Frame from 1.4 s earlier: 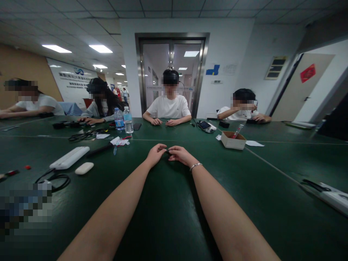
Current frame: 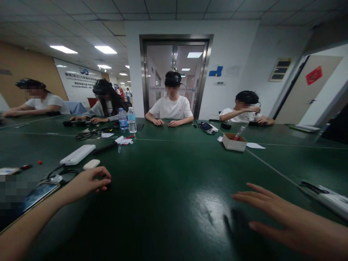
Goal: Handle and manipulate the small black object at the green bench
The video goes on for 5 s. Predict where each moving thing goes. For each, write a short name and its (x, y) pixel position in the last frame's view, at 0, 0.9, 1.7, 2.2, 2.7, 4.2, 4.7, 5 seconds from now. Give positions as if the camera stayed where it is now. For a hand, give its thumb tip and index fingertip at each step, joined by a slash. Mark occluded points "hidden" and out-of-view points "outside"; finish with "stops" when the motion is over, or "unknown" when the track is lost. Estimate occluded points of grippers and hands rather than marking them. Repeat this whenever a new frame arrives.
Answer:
small black object with metal tip: hidden (240, 190) (175, 153) stops
right hand: (257, 224)/(241, 199) (233, 195)/(227, 193) (175, 157)/(174, 154) (172, 158)/(172, 154) (173, 158)/(172, 155) (176, 154)/(175, 150) stops

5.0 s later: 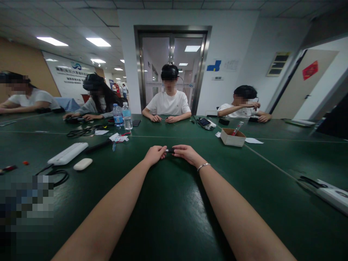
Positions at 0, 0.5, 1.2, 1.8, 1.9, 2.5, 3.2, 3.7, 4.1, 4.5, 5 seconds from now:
left hand: (167, 147)/(166, 154) (167, 146)/(166, 154) (168, 148)/(167, 151) (167, 147)/(167, 147) stops

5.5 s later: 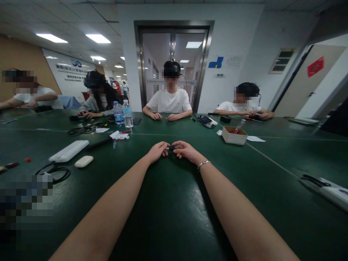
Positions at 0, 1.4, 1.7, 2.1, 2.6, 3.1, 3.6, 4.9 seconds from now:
left hand: (168, 146)/(170, 146) (169, 146)/(171, 146) (169, 146)/(171, 146) (169, 146)/(170, 146) (168, 147)/(170, 146) (168, 147)/(170, 147) (167, 146)/(170, 147) (174, 155)/(172, 150)
right hand: (174, 152)/(173, 145) (174, 152)/(173, 146) (174, 152)/(173, 146) (174, 152)/(173, 146) (174, 152)/(173, 146) (174, 152)/(173, 146) (174, 152)/(173, 146) (167, 153)/(168, 147)

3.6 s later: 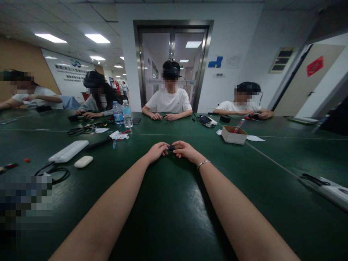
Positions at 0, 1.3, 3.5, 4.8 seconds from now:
left hand: (167, 146)/(170, 147) (174, 154)/(172, 150) (166, 148)/(167, 146) (166, 149)/(167, 146)
right hand: (174, 152)/(173, 146) (166, 152)/(168, 147) unknown

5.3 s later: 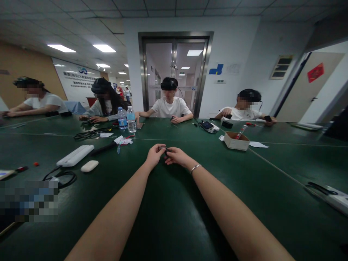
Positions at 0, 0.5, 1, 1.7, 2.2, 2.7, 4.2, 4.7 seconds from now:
left hand: (165, 149)/(166, 146) (168, 153)/(168, 150) (169, 154)/(168, 153) (168, 152)/(168, 155) (167, 150)/(165, 155) (168, 150)/(166, 151) stops
right hand: (166, 154)/(165, 151) (170, 153)/(172, 149) stops

